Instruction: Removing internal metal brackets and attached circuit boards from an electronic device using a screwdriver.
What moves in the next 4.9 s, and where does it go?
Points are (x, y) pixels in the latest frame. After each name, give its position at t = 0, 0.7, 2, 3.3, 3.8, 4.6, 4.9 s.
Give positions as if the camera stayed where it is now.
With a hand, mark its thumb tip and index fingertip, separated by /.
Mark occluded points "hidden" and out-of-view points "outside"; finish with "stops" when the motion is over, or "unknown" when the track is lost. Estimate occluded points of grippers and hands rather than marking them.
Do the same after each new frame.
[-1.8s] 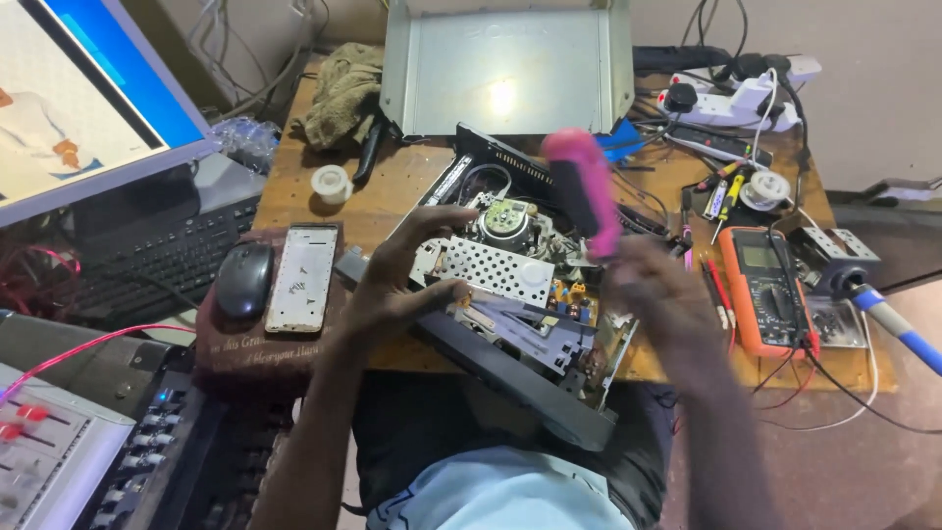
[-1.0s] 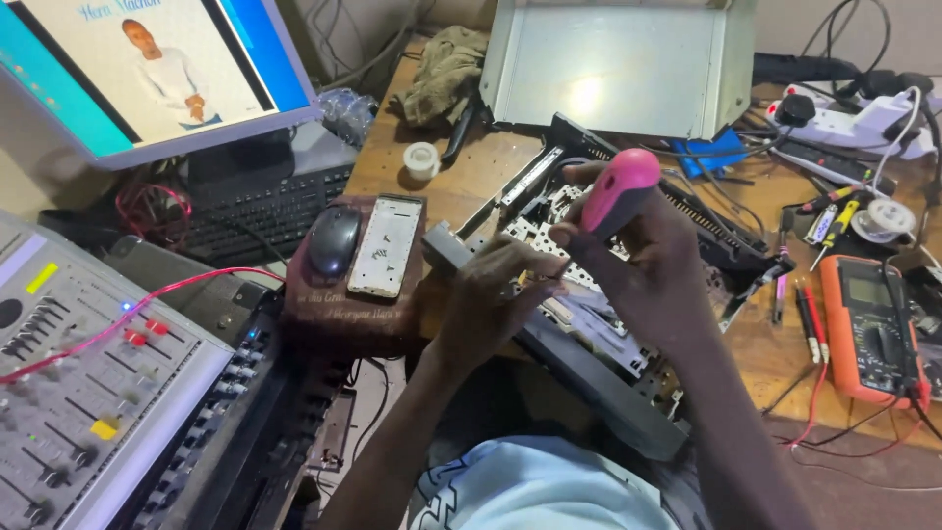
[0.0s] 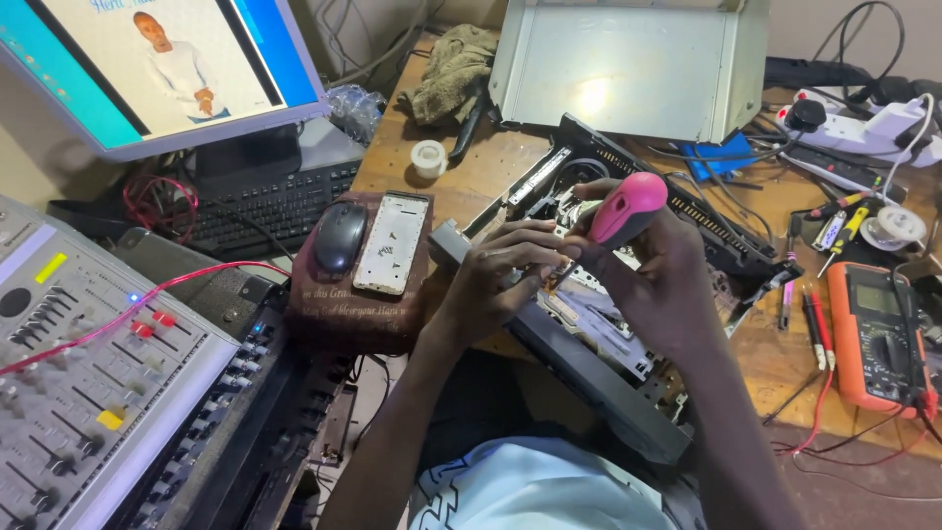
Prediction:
pink and black screwdriver: (615, 221) (593, 225) (636, 221) (692, 197) (705, 195) (677, 209) (688, 203)
left hand: (549, 269)/(566, 262) (580, 278)/(576, 258) (549, 302)/(542, 286) (553, 286)/(549, 284) (552, 278)/(545, 286) (384, 278)/(390, 271) (421, 267)/(427, 257)
right hand: (570, 245)/(580, 227) (575, 278)/(578, 167) (569, 247)/(605, 228) (620, 206)/(651, 202) (627, 205)/(662, 207) (602, 218)/(629, 237) (618, 219)/(640, 215)

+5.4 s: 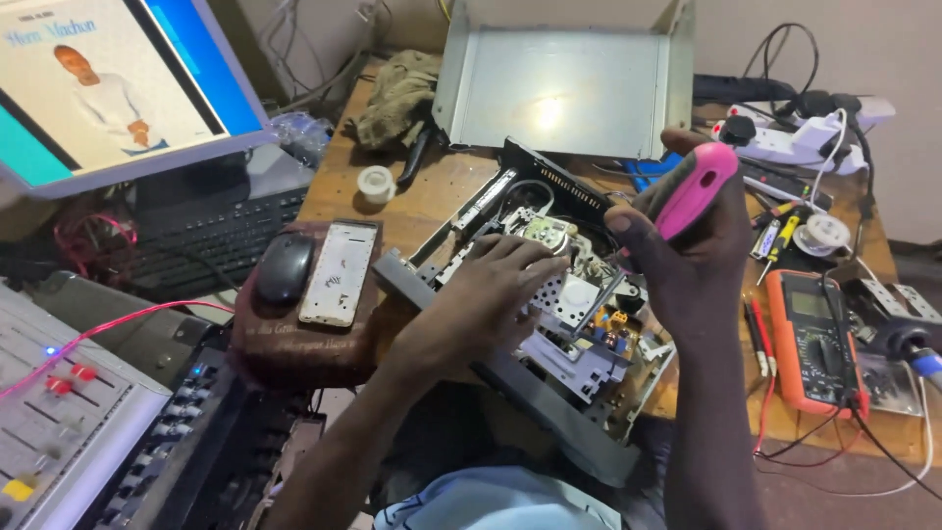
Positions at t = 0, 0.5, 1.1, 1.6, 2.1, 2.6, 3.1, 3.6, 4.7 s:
pink and black screwdriver: (677, 211) (733, 226) (685, 237) (682, 233) (658, 230) (651, 230) (679, 234) (683, 236) (706, 231)
left hand: (533, 319)/(571, 257) (535, 330)/(571, 275) (597, 305)/(611, 276) (619, 292)/(616, 290) (623, 297)/(623, 280) (624, 299)/(631, 263) (627, 307)/(634, 293) (633, 303)/(643, 281) (594, 313)/(594, 312)
right hand: (611, 209)/(665, 142) (648, 213)/(778, 147) (610, 229)/(708, 183) (611, 232)/(708, 177) (632, 248)/(669, 169) (657, 251)/(656, 197) (636, 244)/(678, 160) (613, 255)/(645, 238) (639, 239)/(682, 239)

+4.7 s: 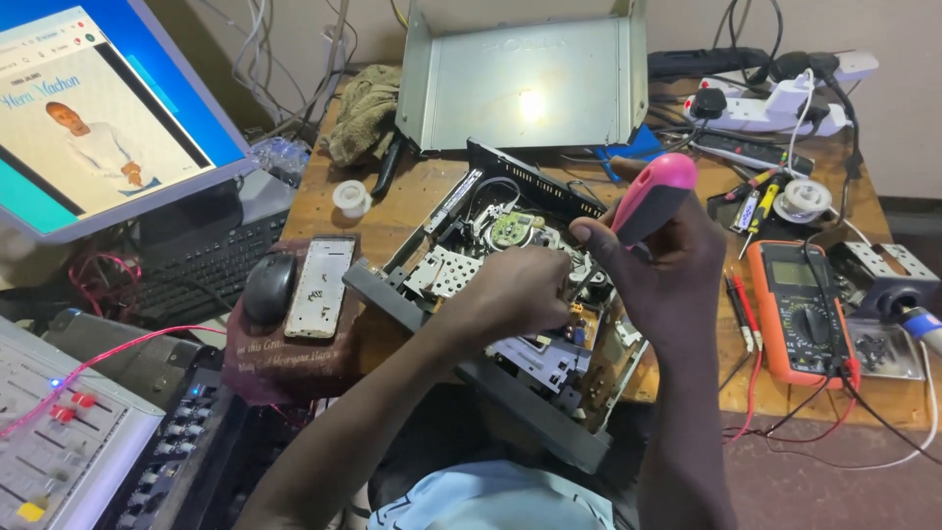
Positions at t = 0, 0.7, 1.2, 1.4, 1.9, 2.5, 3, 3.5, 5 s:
pink and black screwdriver: (642, 211) (623, 219) (626, 216) (628, 215) (641, 210) (667, 214) (518, 238) (535, 217) (573, 287)
left hand: (561, 303)/(560, 302) (545, 296)/(531, 299) (548, 294)/(542, 308) (554, 291)/(532, 297) (556, 299)/(556, 300) (481, 259)/(479, 254) (319, 309)/(320, 303) (325, 293)/(329, 279) (481, 300)/(490, 275)
right hand: (577, 225)/(620, 221) (557, 236)/(595, 211) (564, 230)/(604, 219) (563, 234)/(600, 230) (568, 227)/(606, 228) (584, 227)/(635, 228) (462, 276)/(476, 252) (482, 240)/(498, 229) (555, 319)/(543, 282)

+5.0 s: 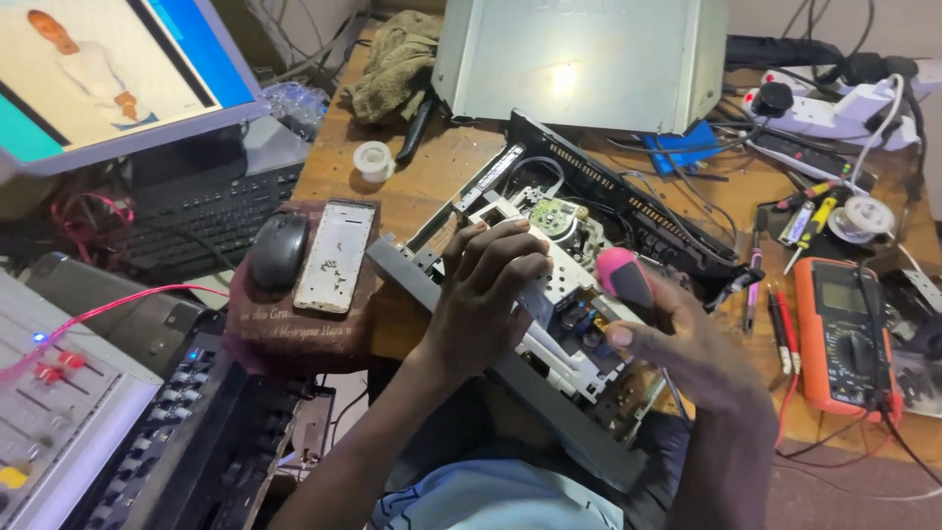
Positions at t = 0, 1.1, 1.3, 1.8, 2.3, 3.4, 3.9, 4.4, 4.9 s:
pink and black screwdriver: (630, 291) (565, 314) (624, 254) (622, 190) (626, 191) (623, 186) (633, 278) (611, 301) (631, 309)
perforated metal bracket with circuit board: (559, 287) (515, 267) (528, 281) (531, 288) (526, 287) (558, 284) (526, 265) (513, 245) (522, 243)
left hand: (524, 294)/(542, 270) (481, 259)/(546, 232) (485, 260)/(557, 230) (496, 255)/(559, 250) (497, 255)/(560, 252) (533, 262)/(575, 289) (483, 243)/(572, 238) (470, 232)/(522, 203) (525, 255)/(555, 242)
right hand: (612, 328)/(590, 280) (559, 342)/(529, 288) (573, 266)/(570, 237) (565, 200)/(571, 195) (567, 199)/(571, 197) (581, 202)/(588, 189) (573, 303)/(576, 281) (569, 325)/(571, 308) (580, 335)/(587, 283)

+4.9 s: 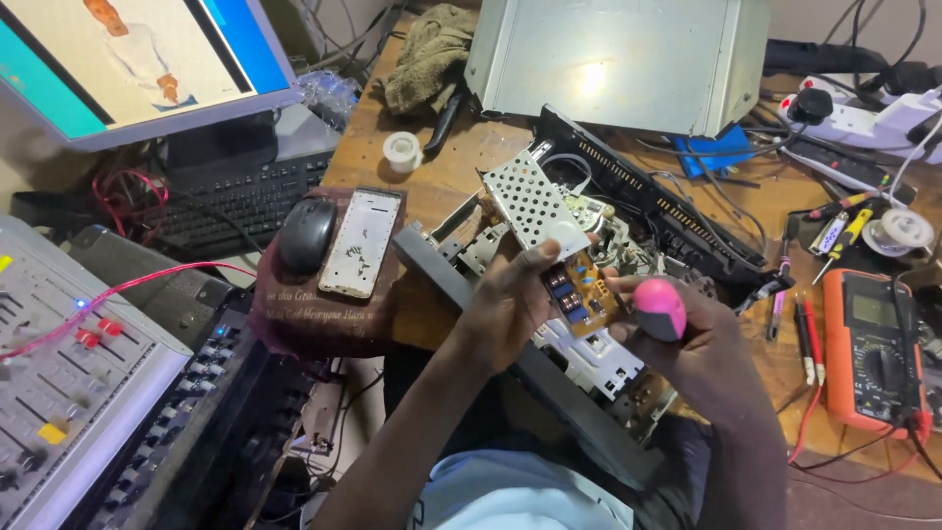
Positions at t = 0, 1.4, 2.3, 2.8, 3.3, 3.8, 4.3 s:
pink and black screwdriver: (658, 312) (649, 306) (645, 324) (638, 346) (610, 365) (656, 321) (656, 330)
perforated metal bracket with circuit board: (549, 240) (556, 232) (582, 229) (592, 230) (591, 231) (576, 240) (597, 229)
left hand: (553, 252)/(582, 242) (562, 234)/(572, 222) (561, 266)/(593, 215) (549, 272)/(611, 211) (575, 324)/(563, 273) (531, 246)/(616, 260) (563, 260)/(601, 213)
right hand: (604, 335)/(614, 283) (593, 324)/(607, 289) (579, 333)/(599, 298) (567, 348)/(596, 289) (565, 337)/(589, 311) (595, 315)/(606, 288) (613, 317)/(616, 301)

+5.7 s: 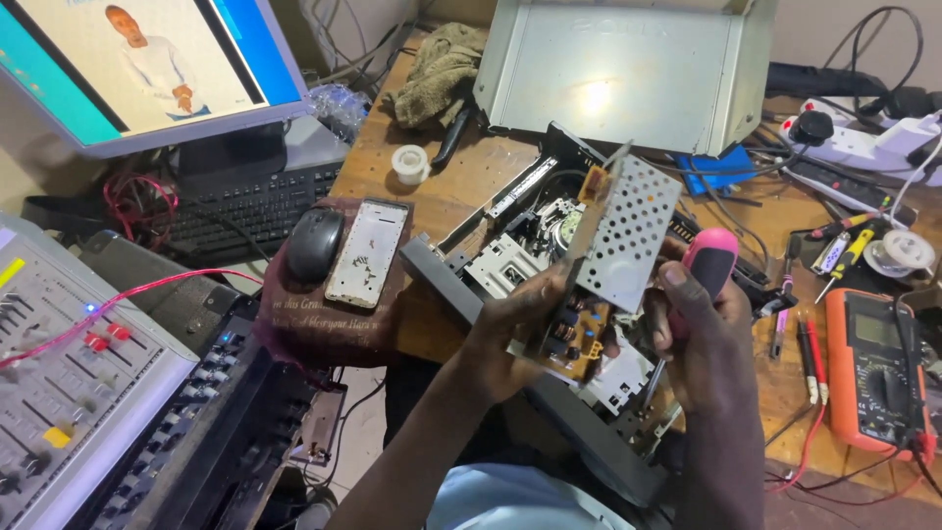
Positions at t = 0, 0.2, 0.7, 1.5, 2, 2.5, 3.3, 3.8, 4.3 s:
pink and black screwdriver: (704, 277) (705, 276) (716, 279) (711, 273) (713, 276) (724, 306) (757, 339) (745, 362) (713, 379)
perforated metal bracket with circuit board: (606, 262) (610, 261) (623, 266) (620, 268) (625, 270) (638, 263) (629, 302) (639, 288) (617, 266)
left hand: (565, 289)/(624, 290) (557, 296)/(606, 278) (541, 297)/(605, 248) (539, 296)/(599, 259) (552, 307)/(612, 253) (563, 285)/(591, 224) (558, 233)/(582, 187) (571, 272)/(551, 246) (555, 254)/(566, 208)
right hand: (672, 267)/(650, 260) (661, 272)/(655, 279) (651, 291)/(671, 293) (651, 290)/(666, 282) (655, 301)/(666, 282) (633, 325)/(660, 274) (626, 357)/(707, 283) (617, 357)/(723, 305) (615, 375)/(715, 326)

